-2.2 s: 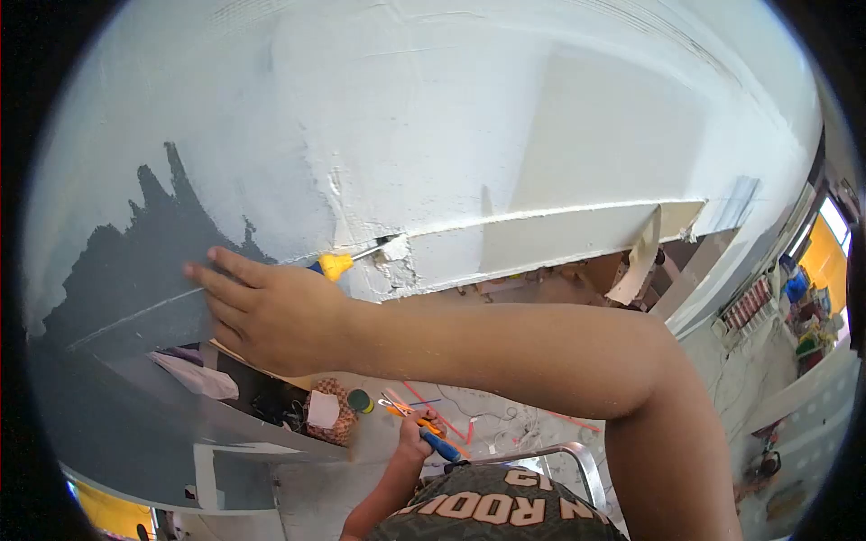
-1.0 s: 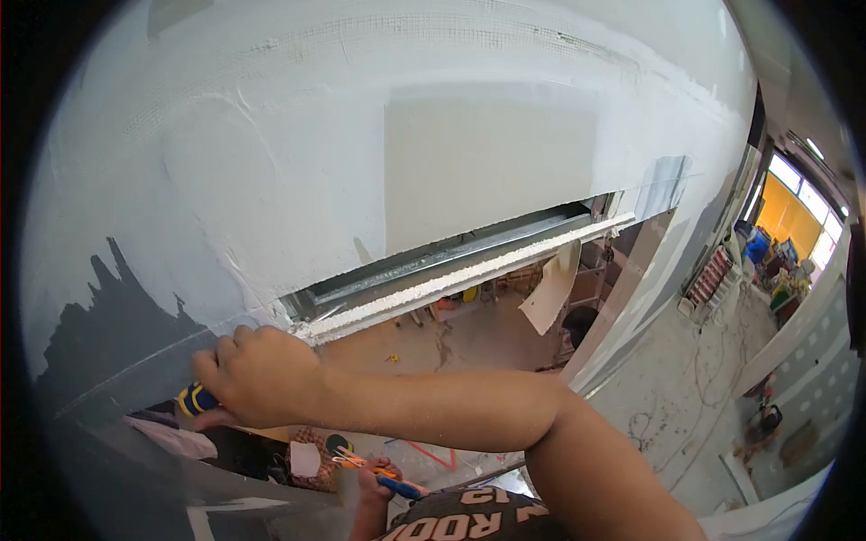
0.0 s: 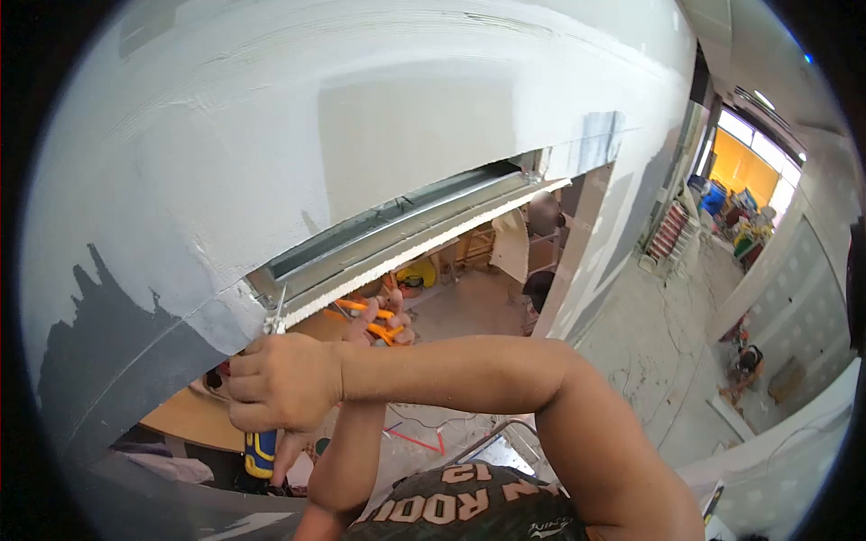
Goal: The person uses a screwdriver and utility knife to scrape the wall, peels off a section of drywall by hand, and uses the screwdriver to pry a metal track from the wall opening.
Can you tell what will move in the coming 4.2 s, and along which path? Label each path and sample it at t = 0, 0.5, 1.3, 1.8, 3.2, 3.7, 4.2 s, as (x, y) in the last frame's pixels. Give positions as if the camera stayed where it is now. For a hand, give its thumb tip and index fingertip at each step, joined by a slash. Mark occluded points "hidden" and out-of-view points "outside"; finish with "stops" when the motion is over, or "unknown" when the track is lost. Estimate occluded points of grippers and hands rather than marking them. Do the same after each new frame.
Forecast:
yellow and blue screwdriver: (261, 444) (291, 460) (494, 265) (583, 433) (590, 434) (592, 435) (618, 385)
bunch of tools (blue screwdriver, orange utility knife, saw blade): (376, 322) (399, 354) (448, 334) (397, 427) (391, 442) (388, 438) (354, 368)
cut strip of drywall: (419, 252) (426, 271) (466, 317) (414, 432) hidden hidden hidden
left hand: (369, 299)/(382, 294) (361, 313)/(386, 305) (438, 302)/(452, 309) (416, 413)/(415, 421) (397, 447)/(390, 446) (397, 445)/(388, 450) (359, 344)/(354, 347)
right hand: (288, 473)/(257, 408) (314, 487)/(293, 431) (471, 276)/(484, 280) (578, 427)/(586, 434) (586, 426)/(590, 433) (585, 422)/(592, 430) (614, 376)/(615, 372)

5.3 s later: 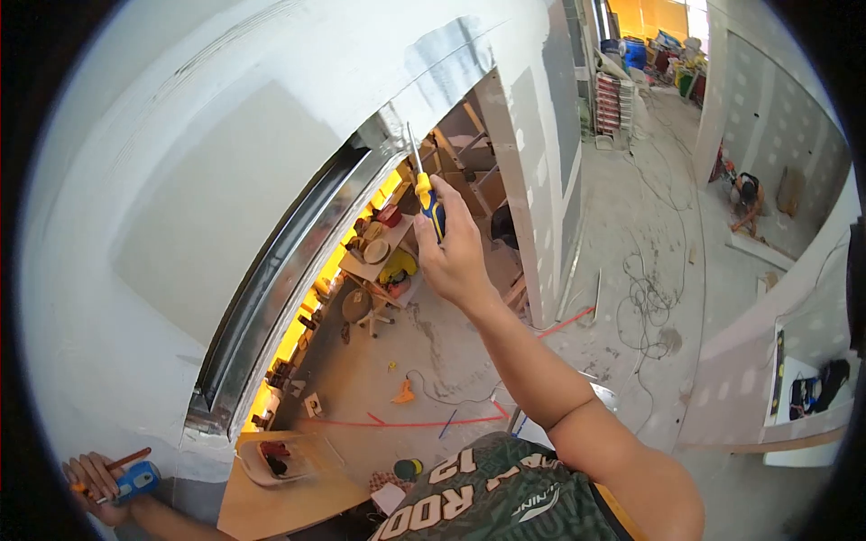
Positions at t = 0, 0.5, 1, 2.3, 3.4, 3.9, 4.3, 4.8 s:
yellow and blue screwdriver: (428, 196) (383, 208) (373, 193) (355, 194) (435, 246) (581, 335) (583, 349) (581, 347)
bunch of tools (blue screwdriver, orange utility knife, saw blade): (114, 483) (121, 487) (120, 487) (131, 482) (134, 484) (133, 475) (289, 467) (450, 433)
right hand: (424, 214)/(436, 177) (375, 221)/(390, 183) (360, 199)/(378, 172) (346, 173)/(350, 177) (425, 263)/(426, 249) (576, 346)/(587, 329) (577, 357)/(590, 340) (575, 355)/(589, 339)

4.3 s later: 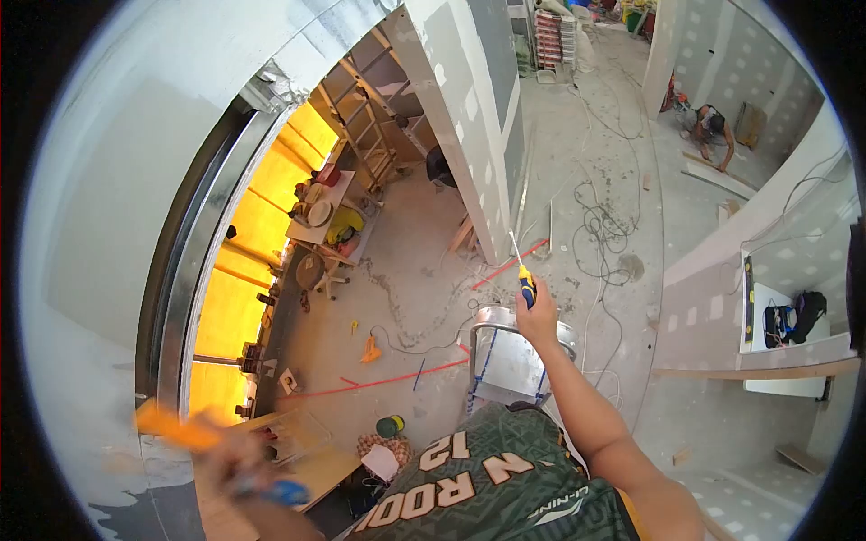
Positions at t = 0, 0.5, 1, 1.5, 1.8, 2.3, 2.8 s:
bunch of tools (blue screwdriver, orange utility knife, saw blade): (223, 457) (398, 390) (396, 409) stops
left hand: (212, 435)/(225, 434) (396, 364)/(403, 373) (384, 387)/(398, 382) (387, 388)/(410, 376) (389, 392)/(412, 384) (390, 390)/(414, 383) (398, 392)/(405, 378)

